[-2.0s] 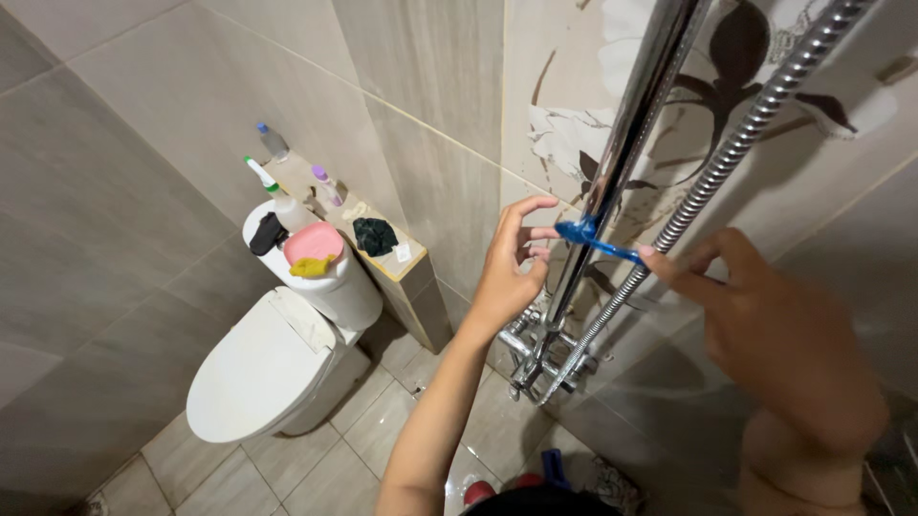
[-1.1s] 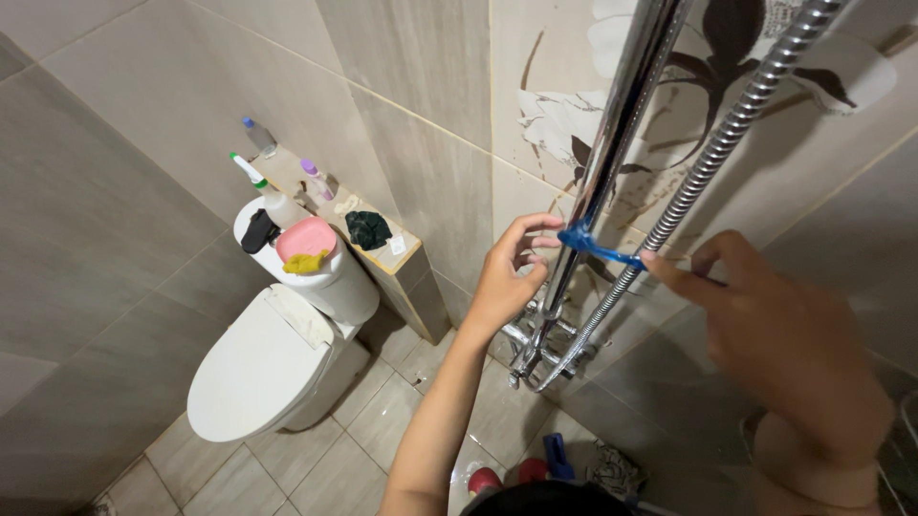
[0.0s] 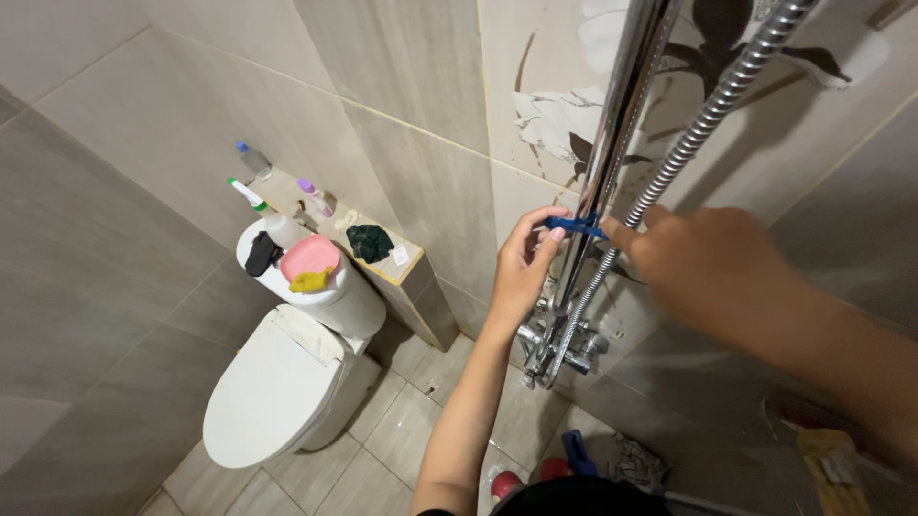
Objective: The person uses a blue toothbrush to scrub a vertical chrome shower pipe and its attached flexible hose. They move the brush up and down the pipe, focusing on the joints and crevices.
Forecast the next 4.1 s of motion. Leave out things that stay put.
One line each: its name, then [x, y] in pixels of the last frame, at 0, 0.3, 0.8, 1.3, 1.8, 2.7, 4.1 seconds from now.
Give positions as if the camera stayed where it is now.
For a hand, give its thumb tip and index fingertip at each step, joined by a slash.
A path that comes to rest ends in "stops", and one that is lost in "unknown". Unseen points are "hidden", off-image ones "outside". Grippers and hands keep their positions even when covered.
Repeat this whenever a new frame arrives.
blue toothbrush: [591, 231] [587, 236] [590, 247] [605, 245] [609, 255] [623, 266] [618, 258]
left hand: [561, 233]/[563, 209] [558, 235]/[560, 211] [557, 241]/[556, 213] [561, 239]/[557, 209] [569, 253]/[567, 222] stops
right hand: [657, 254]/[607, 221] [661, 276]/[600, 223] [683, 292]/[604, 233] [702, 303]/[621, 254] [702, 298]/[621, 256] [724, 321]/[642, 276] [725, 309]/[647, 270]

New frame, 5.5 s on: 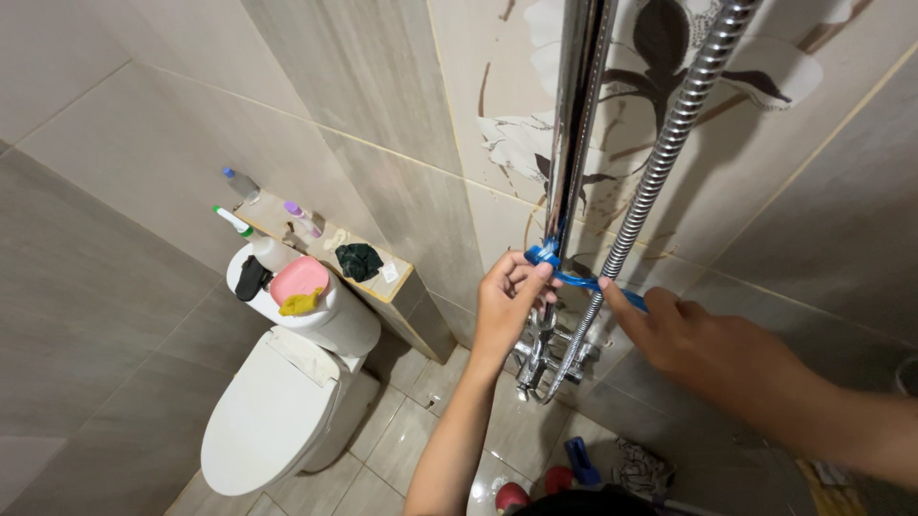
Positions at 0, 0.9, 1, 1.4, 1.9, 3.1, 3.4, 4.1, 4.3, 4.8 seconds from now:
blue toothbrush: [585, 284] [608, 288] [608, 288] [606, 272] [622, 275] [599, 276] [607, 289] [602, 282] [595, 279] [603, 288]
left hand: [544, 268]/[542, 272] [574, 276]/[570, 275] [570, 276]/[567, 275] [553, 261]/[544, 268] [566, 267]/[550, 266] [537, 266]/[520, 242] [544, 279]/[526, 252] [538, 276]/[528, 256] [535, 273]/[525, 255] [536, 284]/[529, 262]
right hand: [680, 329]/[607, 285] [734, 345]/[639, 287] [730, 338]/[644, 286] [719, 308]/[643, 268] [741, 312]/[669, 259] [682, 310]/[669, 289] [694, 328]/[678, 300] [693, 313]/[668, 284] [686, 305]/[661, 283] [688, 315]/[675, 295]

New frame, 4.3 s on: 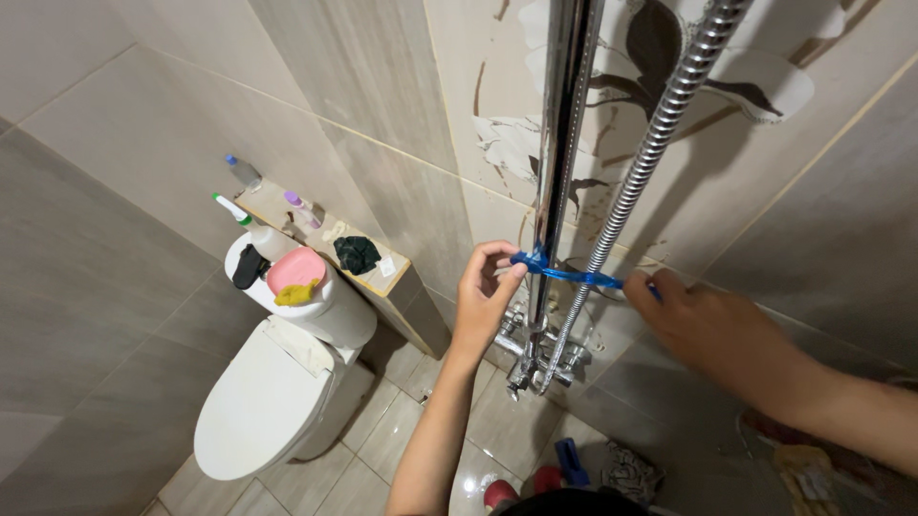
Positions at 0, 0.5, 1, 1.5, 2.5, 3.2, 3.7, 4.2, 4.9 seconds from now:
blue toothbrush: [582, 277] [590, 286] [587, 280] [581, 299] [567, 300] [554, 293] [574, 286] [566, 295] [563, 319]
left hand: [523, 269]/[515, 250] [524, 279]/[518, 257] [511, 273]/[525, 253] [514, 288]/[523, 256] [515, 302]/[520, 268] [508, 298]/[522, 259] [518, 284]/[527, 249] [521, 304]/[530, 266] [520, 313]/[526, 274]
right hand: [671, 306]/[648, 283] [672, 315]/[661, 295] [674, 312]/[662, 293] [656, 320]/[640, 301] [627, 315]/[630, 311] [618, 312]/[617, 302] [603, 313]/[621, 314] [599, 323]/[614, 324] [587, 341]/[600, 339]

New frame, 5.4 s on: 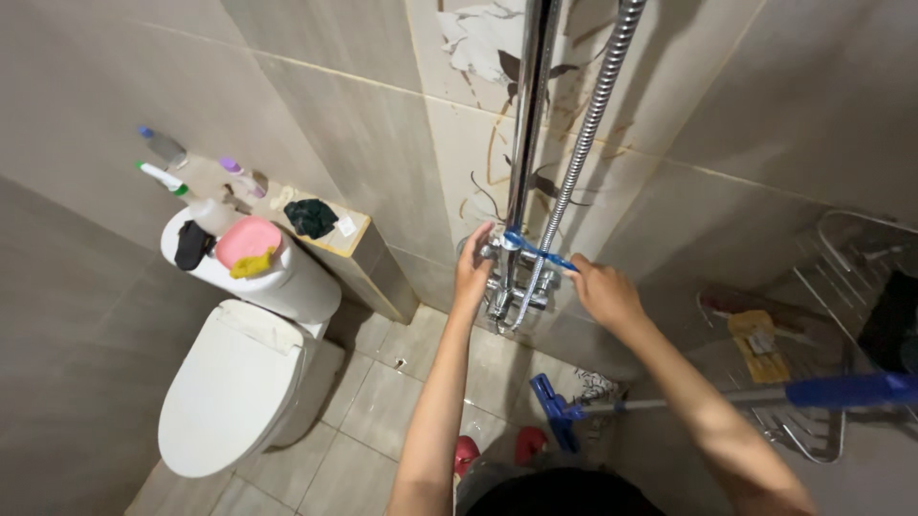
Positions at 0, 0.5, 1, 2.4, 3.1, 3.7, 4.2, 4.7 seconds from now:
blue toothbrush: [542, 254] [554, 257] [546, 259] [550, 195] [534, 243] [522, 256] [526, 250] [515, 244]
left hand: [490, 262]/[488, 226] [520, 268]/[509, 233] [511, 263]/[505, 232] [521, 251]/[511, 230] [513, 249]/[505, 226] [501, 254]/[499, 225] [501, 227]/[499, 205] [503, 217]/[511, 199]
right hand: [572, 272]/[576, 267] [580, 275]/[586, 270] [572, 278]/[577, 275] [575, 224]/[584, 226] [555, 268]/[558, 264] [531, 278]/[535, 279] [525, 278]/[533, 280] [509, 274]/[511, 278]

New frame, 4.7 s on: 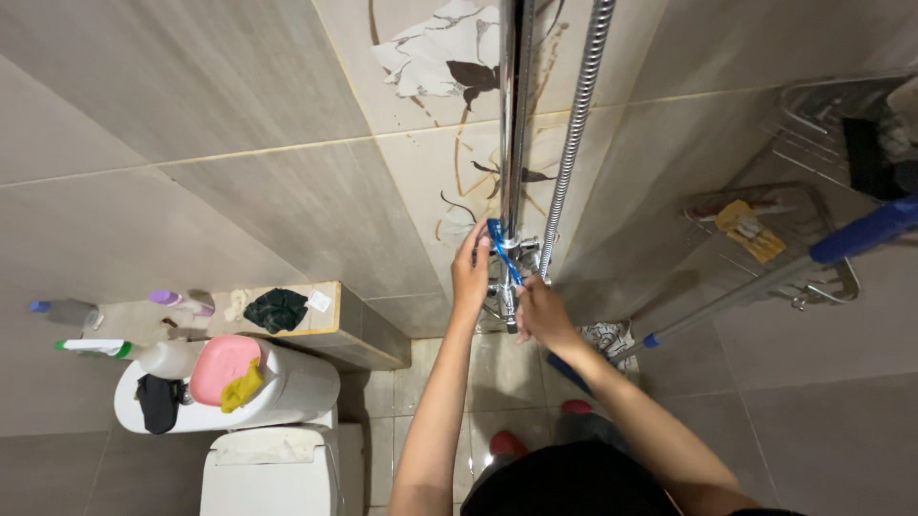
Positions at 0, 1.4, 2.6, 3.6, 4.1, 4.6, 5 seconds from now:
blue toothbrush: [506, 258] [508, 249] [545, 238] [521, 240] [522, 244] [523, 236] [530, 233]
left hand: [485, 239]/[482, 220] [496, 238]/[487, 211] [510, 238]/[499, 217] [481, 247]/[490, 230] [492, 246]/[488, 228] [513, 249]/[482, 216] [515, 231]/[484, 203]
right hand: [516, 287]/[518, 291] [522, 281]/[522, 280] [582, 243]/[580, 238] [556, 258]/[557, 260] [552, 260]/[556, 261] [559, 253]/[557, 254] [562, 247]/[562, 246]

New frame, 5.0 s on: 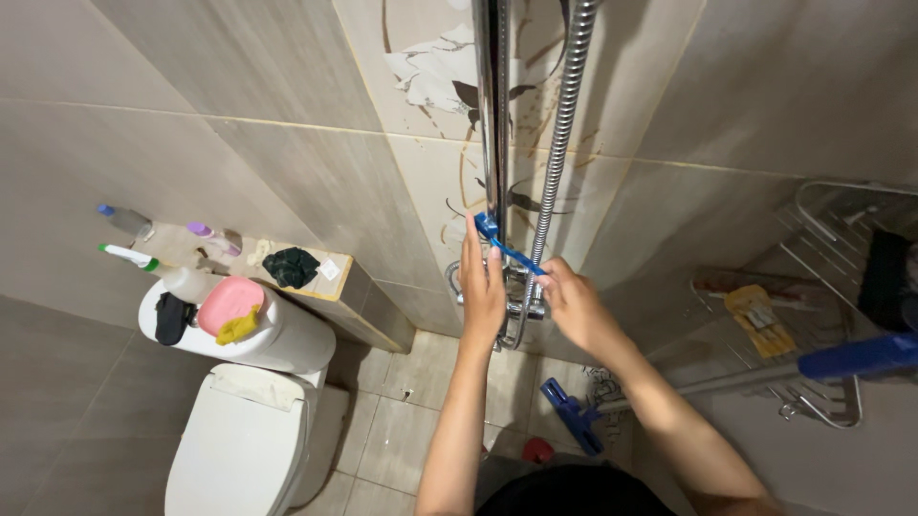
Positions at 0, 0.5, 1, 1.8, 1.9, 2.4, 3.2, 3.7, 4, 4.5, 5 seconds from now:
blue toothbrush: [514, 254] [517, 250] [508, 252] [496, 237] [496, 249] [499, 248] [497, 228] [500, 226] [511, 237] [508, 225] [506, 230]
left hand: [493, 249]/[469, 214] [497, 253]/[471, 216] [470, 252]/[458, 219] [474, 236]/[457, 203] [473, 240]/[460, 215] [485, 237]/[482, 206] [496, 235]/[494, 214] [486, 216]/[492, 193] [490, 212]/[495, 188] [490, 213]/[499, 198] [492, 215]/[501, 200]
right hand: [541, 276]/[543, 275] [553, 272]/[551, 275] [545, 271]/[543, 270] [520, 268]/[524, 262] [520, 277]/[522, 273] [528, 272]/[530, 265] [524, 260]/[521, 256] [524, 261]/[520, 264] [542, 268]/[536, 270] [544, 247]/[544, 250] [532, 268]/[528, 272]

